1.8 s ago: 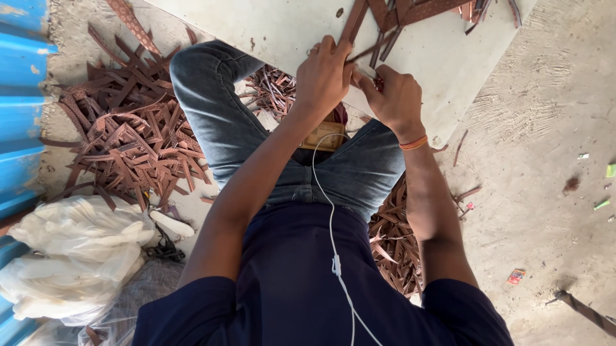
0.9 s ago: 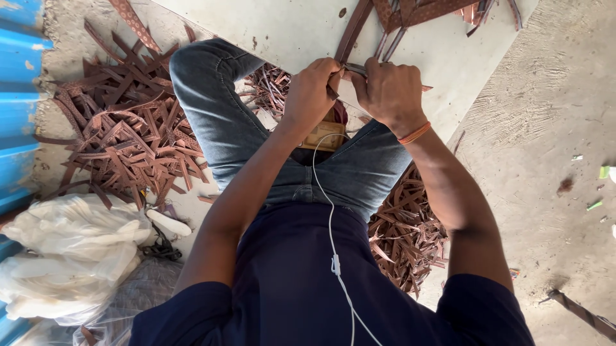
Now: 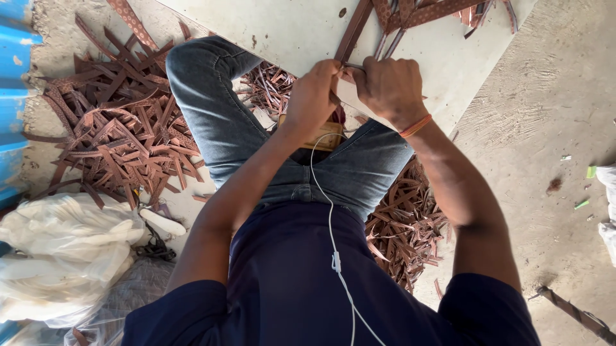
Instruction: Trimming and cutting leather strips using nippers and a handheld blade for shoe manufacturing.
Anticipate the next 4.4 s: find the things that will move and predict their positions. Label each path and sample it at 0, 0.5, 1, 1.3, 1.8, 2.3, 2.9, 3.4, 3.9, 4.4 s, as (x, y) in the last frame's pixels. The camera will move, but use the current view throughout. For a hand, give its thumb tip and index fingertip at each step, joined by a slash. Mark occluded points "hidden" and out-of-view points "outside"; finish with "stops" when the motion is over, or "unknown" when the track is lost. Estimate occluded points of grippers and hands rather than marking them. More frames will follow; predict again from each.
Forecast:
small metal nippers with red handles: (356, 67) (354, 70) (357, 73) (352, 72) (354, 71) (352, 73) (348, 74) (345, 71) (345, 71) (345, 76)
left hand: (337, 79)/(334, 73) (340, 80)/(333, 77) (333, 67)/(328, 67) (330, 65)/(328, 68) (332, 70)/(325, 72) (320, 71)/(316, 69) (323, 74)/(320, 72) (313, 74)/(316, 69) (315, 90)/(323, 68) (315, 72)/(316, 70)
right hand: (352, 69)/(371, 83) (348, 71)/(372, 82) (352, 78)/(374, 87) (345, 73)/(369, 85) (345, 74)/(370, 86) (344, 75)/(369, 86) (343, 78)/(367, 86) (341, 76)/(367, 88) (340, 74)/(363, 86) (338, 80)/(365, 90)

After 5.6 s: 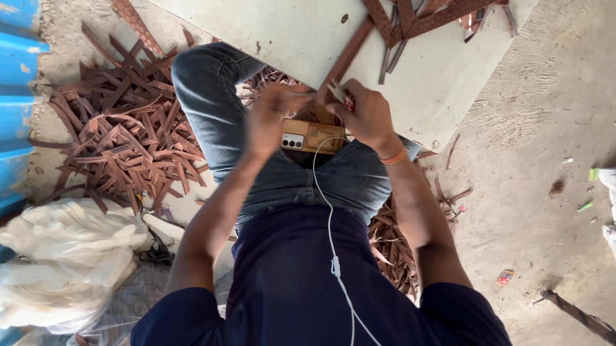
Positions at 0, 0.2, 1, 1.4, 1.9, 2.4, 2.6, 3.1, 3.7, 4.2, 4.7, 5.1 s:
small metal nippers with red handles: (344, 97) (356, 108) (417, 40) (432, 99) (370, 138) (375, 70) (394, 63) (383, 73) (358, 84) (349, 74) stops
brown V-shaped leather strap: (328, 88) (336, 100) hidden hidden hidden hidden hidden hidden hidden hidden hidden hidden
brown V-shaped leather strap: hidden hidden (435, 31) (401, 83) (332, 73) (319, 70) (310, 71) (329, 67) (334, 63) stops
left hand: (274, 90)/(279, 86) (184, 88)/(197, 92) (313, 127)/(314, 121) (351, 115)/(357, 97) (327, 61)/(326, 57) (318, 78)/(320, 64) (308, 78)/(312, 68) (323, 75)/(326, 64) (330, 62)/(329, 61) (334, 68)/(327, 63) (326, 66)/(326, 63) (329, 77)/(331, 72)
right hand: (330, 105)/(345, 100) (339, 118)/(351, 112) (407, 34)/(427, 23) (423, 94)/(412, 92) (354, 131)/(350, 131) (370, 70)/(375, 61) (382, 59)/(387, 44) (361, 72)/(367, 72) (346, 81)/(364, 85) stops

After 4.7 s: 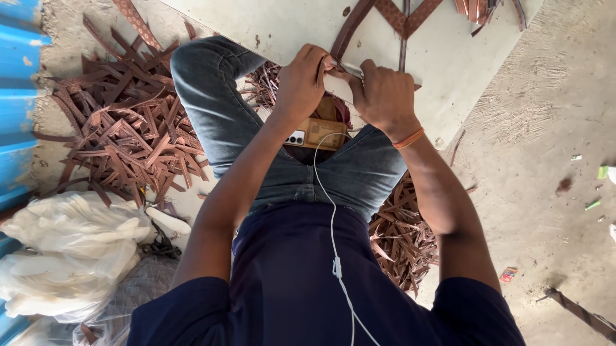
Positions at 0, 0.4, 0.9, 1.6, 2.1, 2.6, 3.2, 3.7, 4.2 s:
small metal nippers with red handles: (353, 70) (350, 70) (351, 73) (347, 71) (344, 66) (342, 68) (344, 72) (340, 70) (338, 70)
left hand: (325, 60)/(325, 57) (329, 71)/(330, 66) (319, 60)/(323, 58) (324, 63)/(322, 58) (317, 71)/(319, 66) (320, 78)/(322, 73) (322, 56)/(317, 55) (309, 44)/(314, 55) (312, 46)/(315, 54)
right hand: (346, 72)/(368, 82) (346, 73)/(367, 82) (350, 77)/(367, 83) (345, 74)/(363, 83) (342, 68)/(358, 79) (338, 70)/(356, 80) (339, 76)/(360, 86) (335, 73)/(357, 86) (333, 74)/(352, 81)

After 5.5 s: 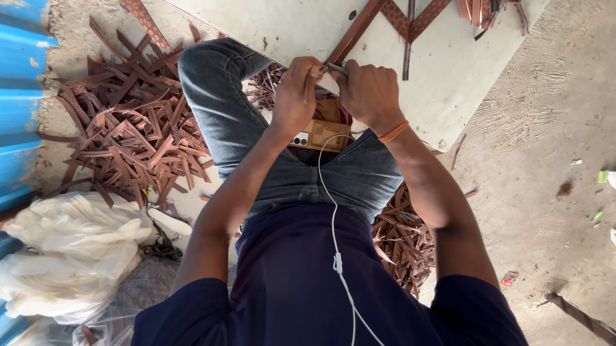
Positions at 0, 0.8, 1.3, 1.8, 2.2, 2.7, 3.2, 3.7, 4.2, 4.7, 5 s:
small metal nippers with red handles: (339, 69) (339, 70) (349, 67) (285, 104) (410, 38) (387, 75) (365, 136) (403, 92) (377, 89) (378, 88) (370, 79)
brown V-shaped leather strap: (334, 61) (334, 61) (330, 63) (249, 80) hidden hidden hidden hidden hidden hidden hidden
brown V-shaped leather strap: (409, 35) (409, 35) (409, 35) (409, 35) (412, 25) (399, 62) (361, 72) (349, 67) (359, 59) stops
left hand: (314, 66)/(316, 67) (311, 67)/(316, 66) (267, 66)/(281, 65) (276, 88)/(280, 84) (284, 83)/(289, 82) (328, 112)/(335, 114) (365, 61)/(363, 56) (348, 71)/(349, 58) (352, 77)/(349, 62) (351, 62)/(350, 62) (353, 61)/(347, 65)
right hand: (333, 71)/(353, 82) (334, 74)/(354, 82) (335, 78)/(356, 79) (271, 115)/(273, 101) (390, 43)/(411, 19) (380, 79)/(389, 59) (359, 128)/(352, 124) (389, 81)/(402, 67) (358, 87)/(357, 88) (363, 81)/(385, 93) (363, 77)/(382, 93)

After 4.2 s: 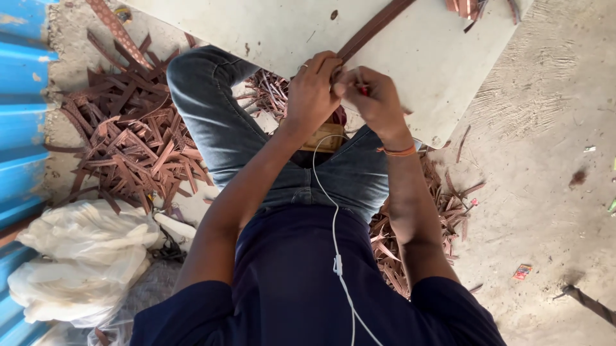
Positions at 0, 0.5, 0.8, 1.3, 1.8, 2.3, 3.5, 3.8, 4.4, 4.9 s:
small metal nippers with red handles: (363, 88) (365, 87) (357, 79) (357, 79) (355, 73) (354, 74) (366, 85) (361, 78) (357, 85) (356, 77)
left hand: (340, 78)/(336, 63) (337, 64)/(336, 64) (340, 62)/(334, 67) (341, 64)/(337, 67) (335, 59)/(330, 69) (334, 65)/(334, 65) (342, 79)/(339, 74) (339, 73)/(336, 71) (334, 66)/(332, 70) (337, 72)/(335, 72)
right hand: (344, 88)/(344, 89) (351, 81)/(374, 92) (350, 78)/(370, 93) (348, 78)/(370, 93) (356, 75)/(369, 92) (349, 76)/(368, 90) (359, 78)/(372, 93) (360, 76)/(372, 93) (352, 83)/(365, 96) (352, 80)/(369, 93)

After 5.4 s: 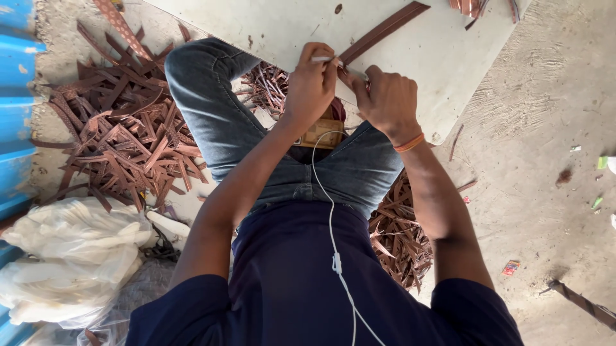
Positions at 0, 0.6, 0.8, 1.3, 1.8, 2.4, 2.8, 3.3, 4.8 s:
small metal nippers with red handles: (364, 82) (358, 74) (354, 69) (349, 68) (350, 66) (354, 71) (351, 72) (349, 68) (346, 67)
right hand: (351, 73)/(370, 91) (351, 71)/(369, 87) (347, 71)/(368, 87) (345, 66)/(361, 81) (347, 67)/(363, 81) (347, 74)/(368, 87) (344, 74)/(368, 89) (346, 68)/(364, 86) (338, 69)/(361, 84)

